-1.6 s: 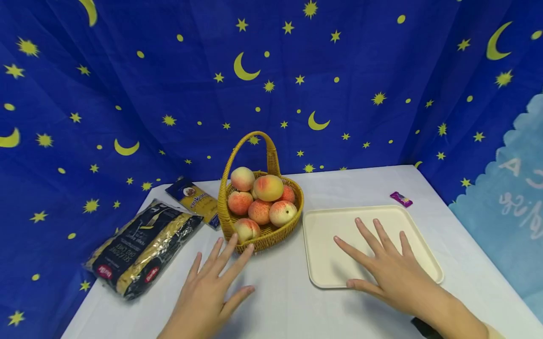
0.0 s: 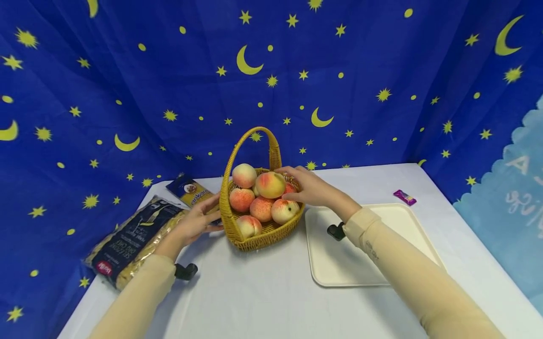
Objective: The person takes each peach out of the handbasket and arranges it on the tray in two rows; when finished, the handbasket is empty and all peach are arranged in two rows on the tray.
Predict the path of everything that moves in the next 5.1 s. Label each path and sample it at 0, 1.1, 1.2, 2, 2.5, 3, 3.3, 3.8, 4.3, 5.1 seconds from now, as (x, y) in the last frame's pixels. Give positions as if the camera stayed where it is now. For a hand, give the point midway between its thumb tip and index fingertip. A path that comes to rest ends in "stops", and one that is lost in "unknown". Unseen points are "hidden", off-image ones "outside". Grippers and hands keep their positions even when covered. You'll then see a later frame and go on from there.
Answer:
yellow peach with red blush: (271, 185) (271, 185) (271, 185) (288, 179) (311, 187) (329, 204) (328, 211) (327, 214) stops
right hand: (276, 184) (265, 184) (265, 184) (283, 177) (307, 184) (324, 202) (323, 209) (322, 212) (324, 212) (308, 186)

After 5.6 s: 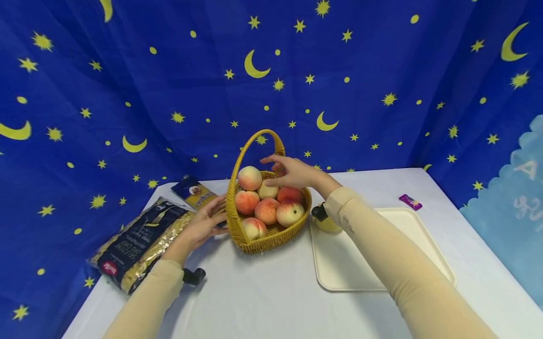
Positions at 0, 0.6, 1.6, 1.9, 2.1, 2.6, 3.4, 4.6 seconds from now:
pale cream and pink peach: (249, 179) (249, 179) (249, 179) (251, 177) (253, 175) (262, 172) (309, 175) (362, 202)
right hand: (261, 173) (242, 172) (242, 178) (245, 176) (246, 175) (255, 173) (303, 176) (355, 204)

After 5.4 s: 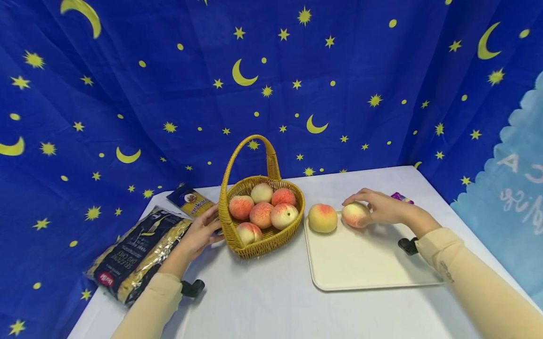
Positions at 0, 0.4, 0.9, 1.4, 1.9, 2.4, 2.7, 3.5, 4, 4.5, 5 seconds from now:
right hand: (348, 216) (347, 216) (348, 214) (348, 211) (349, 211) (349, 201) (337, 190) (279, 197) (267, 208) (272, 218) (274, 220)

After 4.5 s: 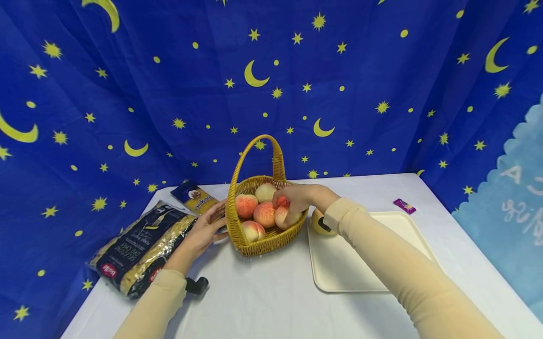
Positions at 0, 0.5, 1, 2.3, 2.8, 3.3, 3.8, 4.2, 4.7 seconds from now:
cream and red peach with dark stem: (288, 218) (287, 217) (287, 216) (291, 206) (304, 194) (327, 184) (351, 180) (373, 185) (387, 206)
right hand: (277, 218) (279, 220) (278, 217) (281, 208) (296, 195) (321, 182) (348, 178) (371, 183) (383, 203)

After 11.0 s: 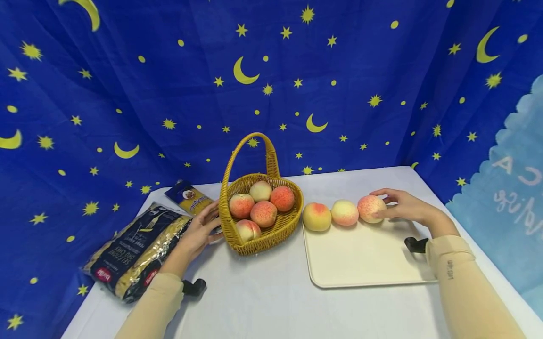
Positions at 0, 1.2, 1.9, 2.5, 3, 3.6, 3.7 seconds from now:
right hand: (370, 206) (342, 174) (279, 181) (273, 191) (276, 197) stops

